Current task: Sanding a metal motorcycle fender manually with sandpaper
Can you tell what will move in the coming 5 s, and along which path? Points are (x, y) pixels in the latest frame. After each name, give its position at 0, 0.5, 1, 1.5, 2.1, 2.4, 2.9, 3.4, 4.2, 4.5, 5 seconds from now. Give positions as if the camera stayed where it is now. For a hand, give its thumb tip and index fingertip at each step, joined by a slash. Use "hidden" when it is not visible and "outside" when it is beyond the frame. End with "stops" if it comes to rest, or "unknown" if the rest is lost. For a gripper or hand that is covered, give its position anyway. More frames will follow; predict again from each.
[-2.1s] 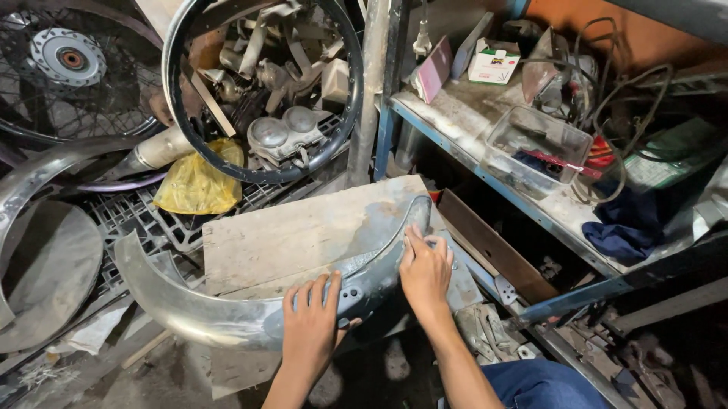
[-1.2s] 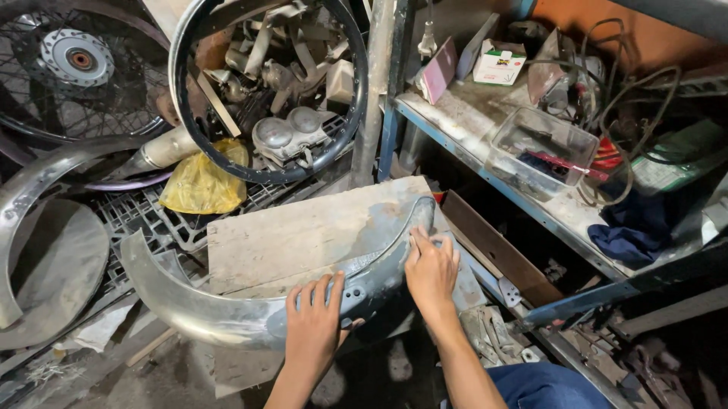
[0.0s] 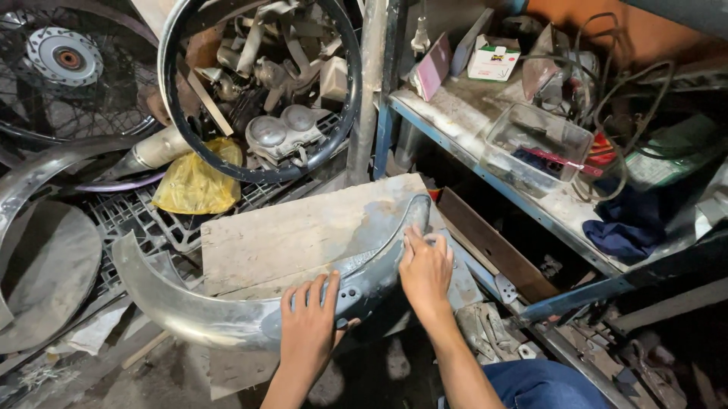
small piece of sandpaper: (428, 242) (429, 239) (429, 239) (431, 239) (430, 241) (430, 247) (430, 247) (430, 251) (430, 242) (433, 250) (438, 207)
right hand: (409, 248)/(409, 232) (410, 245)/(410, 229) (409, 246)/(410, 230) (410, 246)/(408, 233) (409, 249)/(410, 233) (410, 253)/(409, 239) (409, 253)/(409, 241) (408, 257)/(408, 243) (408, 246)/(407, 233) (407, 252)/(404, 239) (441, 203)/(434, 198)

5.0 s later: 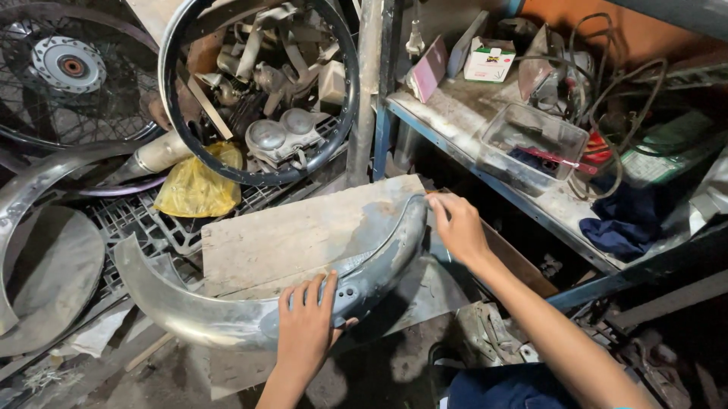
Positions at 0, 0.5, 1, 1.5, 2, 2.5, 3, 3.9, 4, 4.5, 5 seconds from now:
small piece of sandpaper: (432, 208) (419, 235) stops
right hand: (435, 204)/(429, 200) (422, 243)/(410, 230) stops

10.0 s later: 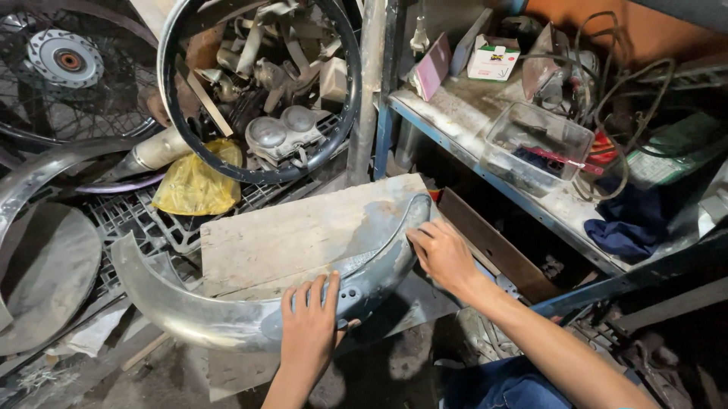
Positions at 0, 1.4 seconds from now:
small piece of sandpaper: (415, 239) (409, 261)
left hand: (354, 320)/(332, 273) (342, 330)/(337, 275)
right hand: (415, 243)/(408, 232) (412, 266)/(394, 260)

